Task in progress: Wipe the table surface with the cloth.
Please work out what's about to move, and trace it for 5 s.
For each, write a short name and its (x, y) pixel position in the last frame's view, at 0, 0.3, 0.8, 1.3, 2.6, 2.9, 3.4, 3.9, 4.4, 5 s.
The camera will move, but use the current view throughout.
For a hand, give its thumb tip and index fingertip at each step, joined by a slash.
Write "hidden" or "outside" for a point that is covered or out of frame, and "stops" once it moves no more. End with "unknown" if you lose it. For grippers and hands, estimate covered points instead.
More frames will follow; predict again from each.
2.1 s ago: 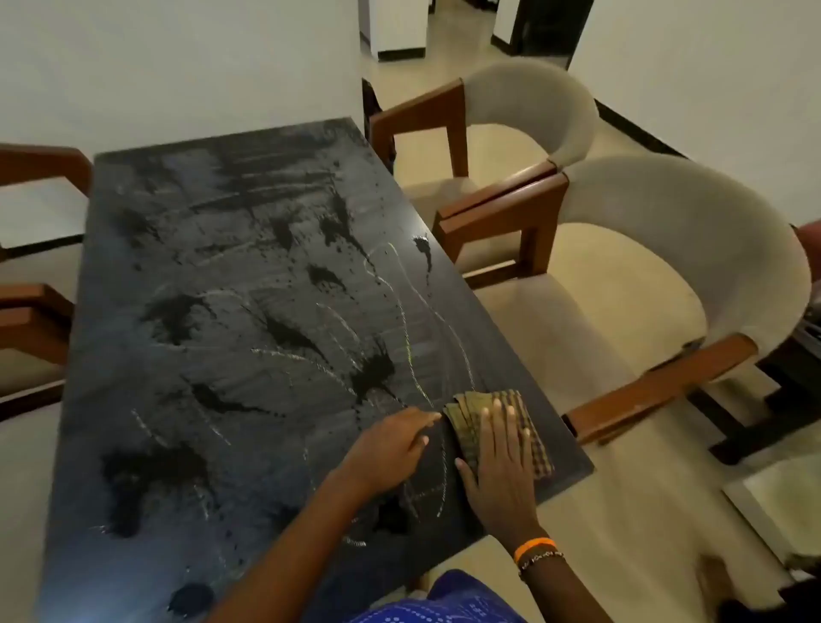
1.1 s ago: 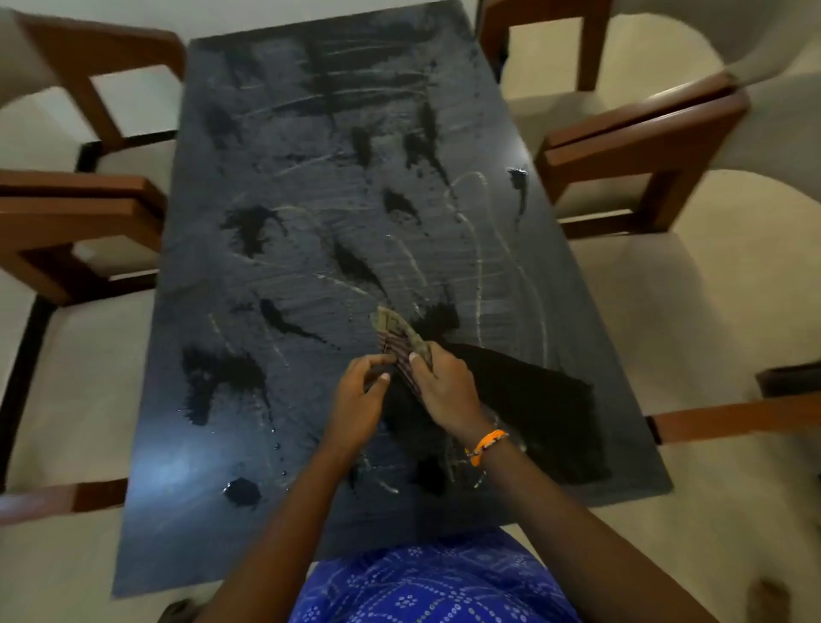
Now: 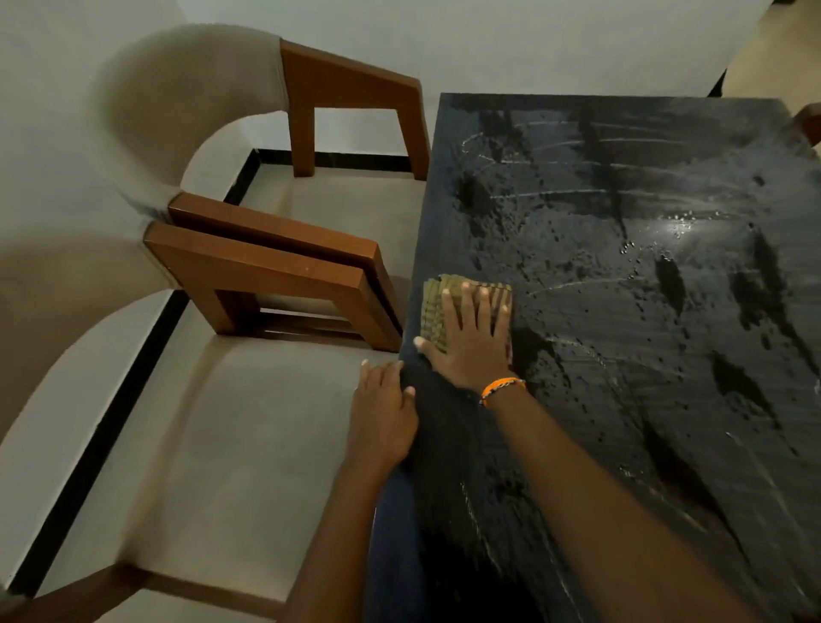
green checked cloth: (467, 315) (492, 283) (537, 256) (551, 265) outside (692, 283) outside outside (538, 321) (420, 316)
left hand: (407, 382)/(398, 354) (453, 352)/(430, 310) (470, 353)/(436, 310) (471, 355)/(438, 312) (738, 450)/(699, 359) (751, 448)/(707, 355) (801, 499)/(772, 385) (798, 474)/(762, 380) (491, 391)/(445, 340) (380, 432)/(363, 390)
right hand: (421, 339)/(447, 293) (464, 309)/(472, 267) (500, 266)/(521, 232) (535, 283)/(535, 246) (786, 305)/(817, 276) (669, 303)/(664, 265) outside outside (503, 335)/(514, 293) (393, 341)/(390, 302)

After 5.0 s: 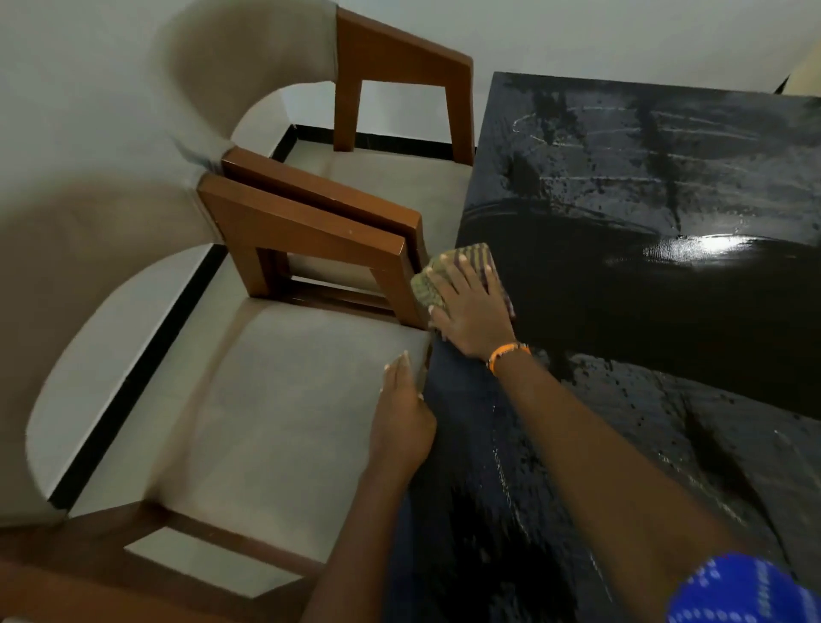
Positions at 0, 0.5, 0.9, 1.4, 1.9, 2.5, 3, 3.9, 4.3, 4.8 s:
green checked cloth: (462, 285) (614, 354) (573, 362) (535, 381) outside (806, 441) outside outside (497, 420) (471, 348)
left hand: (415, 391)/(400, 350) (462, 420)/(428, 372) (409, 430)/(410, 396) (438, 439)/(435, 393) (626, 485)/(631, 459) (775, 561)/(761, 530) outside (751, 569)/(706, 499) (454, 511)/(424, 460) (378, 519)/(394, 491)
right hand: (433, 307)/(432, 269) (588, 375)/(598, 330) (530, 372)/(559, 332) (509, 415)/(511, 365) outside (769, 467)/(770, 412) outside (784, 506)/(809, 455) (460, 448)/(473, 391) (438, 368)/(443, 323)

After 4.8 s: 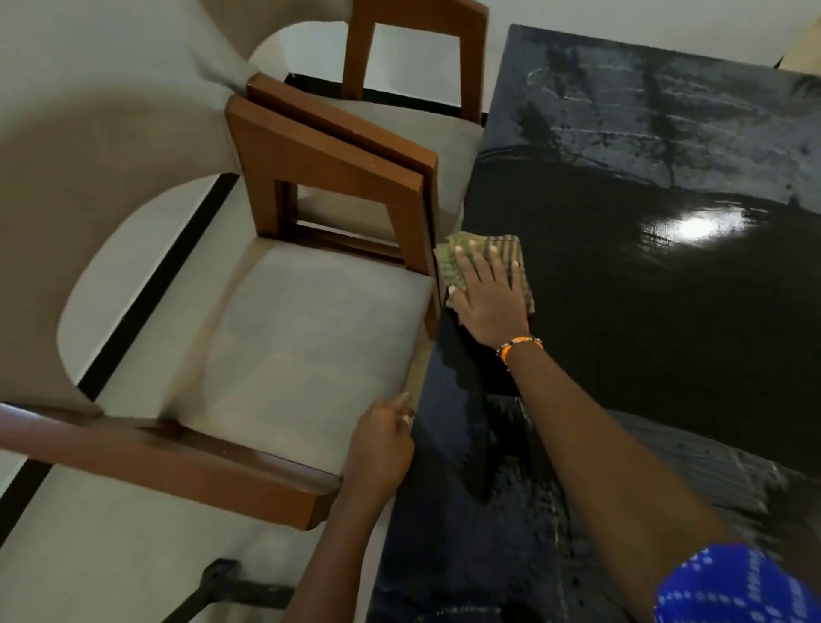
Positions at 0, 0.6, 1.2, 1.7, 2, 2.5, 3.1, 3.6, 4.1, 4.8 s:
green checked cloth: (485, 272) (532, 383) (509, 387) (639, 441) outside (760, 494) outside outside outside (505, 462)
left hand: (401, 409)/(413, 391) (415, 430)/(418, 410) (405, 426)/(411, 413) (529, 449)/(542, 450) (647, 494)/(662, 499) (737, 555)/(746, 535) outside outside outside (454, 528)/(434, 464)
right hand: (454, 289)/(460, 250) (509, 409)/(514, 362) (470, 407)/(488, 356) (599, 471)/(614, 414) outside (709, 514)/(731, 459) outside outside outside (470, 508)/(476, 442)

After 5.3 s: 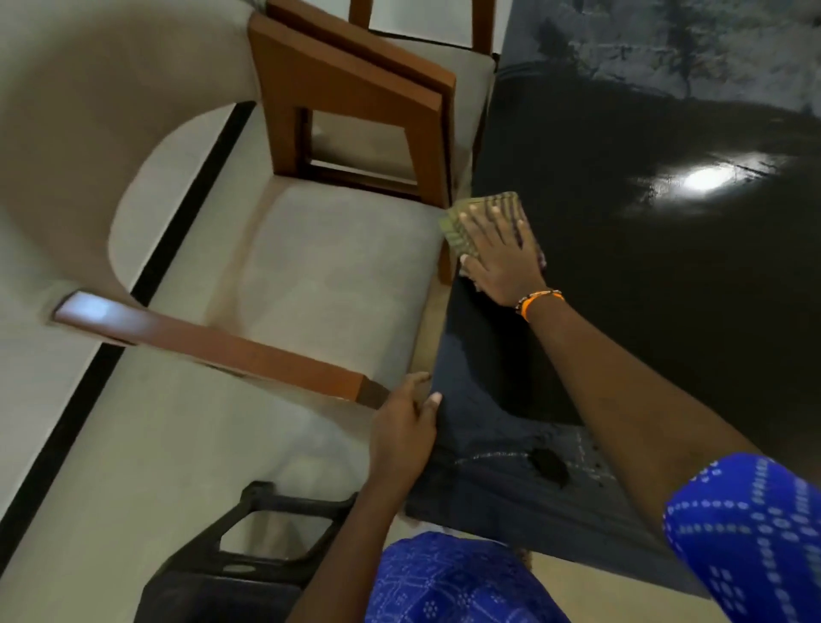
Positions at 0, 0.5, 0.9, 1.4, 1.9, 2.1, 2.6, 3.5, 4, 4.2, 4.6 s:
green checked cloth: (491, 233) (459, 381) (629, 406) (466, 424) (617, 466) (704, 505) (421, 487) outside (657, 503) (745, 499) outside
left hand: (435, 391)/(430, 372) (415, 440)/(422, 420) (416, 485)/(422, 452) (397, 503)/(410, 470) (406, 533)/(418, 512) (402, 540)/(415, 513) (385, 550)/(404, 537) (611, 618)/(633, 561) outside/(617, 572) (679, 622)/(678, 566) (731, 589)/(743, 549)
right hand: (467, 256)/(467, 216) (434, 428)/(425, 374) (601, 436)/(609, 380) (429, 465)/(434, 400) (593, 506)/(597, 442) (651, 531)/(679, 475) (402, 551)/(380, 490) outside (614, 529)/(624, 471) (714, 522)/(725, 469) outside

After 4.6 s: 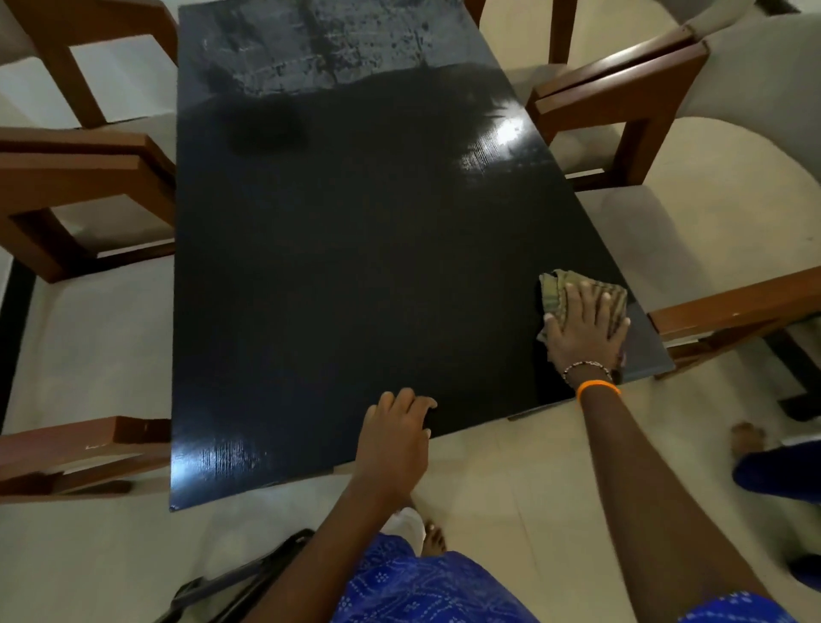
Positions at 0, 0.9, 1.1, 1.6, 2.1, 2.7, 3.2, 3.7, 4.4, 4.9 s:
green checked cloth: (582, 307) (615, 305) (601, 279) (537, 166) (508, 106) (572, 229) (515, 251) (511, 334) (553, 384) (634, 367)
left hand: (432, 420)/(437, 388) (541, 392)/(531, 367) (563, 342)/(548, 315) (530, 252)/(506, 241) (513, 248)/(503, 235) (505, 264)/(502, 238) (470, 342)/(477, 337) (474, 426)/(493, 427) (502, 438)/(516, 442) (475, 454)/(478, 457)
right hand: (549, 319)/(572, 287) (595, 319)/(603, 285) (582, 296)/(587, 262) (521, 181)/(519, 154) (496, 121)/(495, 97) (555, 252)/(549, 218) (492, 272)/(493, 232) (511, 374)/(487, 333) (527, 425)/(532, 370) (617, 404)/(615, 361)

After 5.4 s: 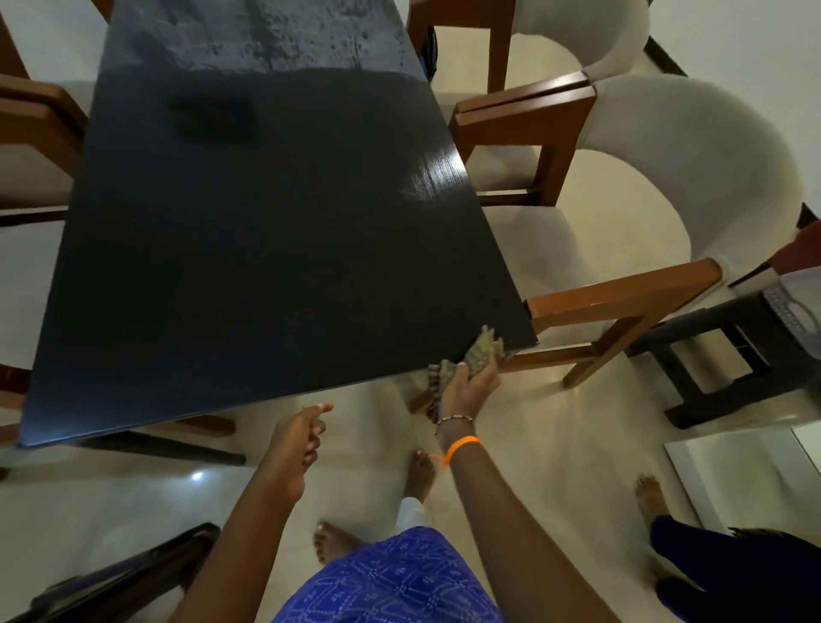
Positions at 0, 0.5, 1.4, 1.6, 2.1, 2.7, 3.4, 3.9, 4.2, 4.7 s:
green checked cloth: (464, 365) (302, 409) outside outside (85, 417) (308, 371) (457, 342) (513, 332) (566, 375) (431, 386)
left hand: (319, 409)/(334, 406) (213, 448)/(228, 439) (20, 531)/(19, 532) (30, 526)/(25, 524) (78, 507)/(94, 493) (265, 442)/(282, 436) (408, 371)/(415, 365) (412, 394)/(422, 388) (411, 403)/(418, 395) (359, 428)/(368, 419)
right hand: (457, 369)/(484, 353) (294, 422)/(313, 385) outside outside (111, 465)/(45, 422) (327, 419)/(294, 379) (471, 414)/(442, 342) (531, 357)/(504, 324) (561, 365)/(577, 355) (427, 376)/(458, 361)

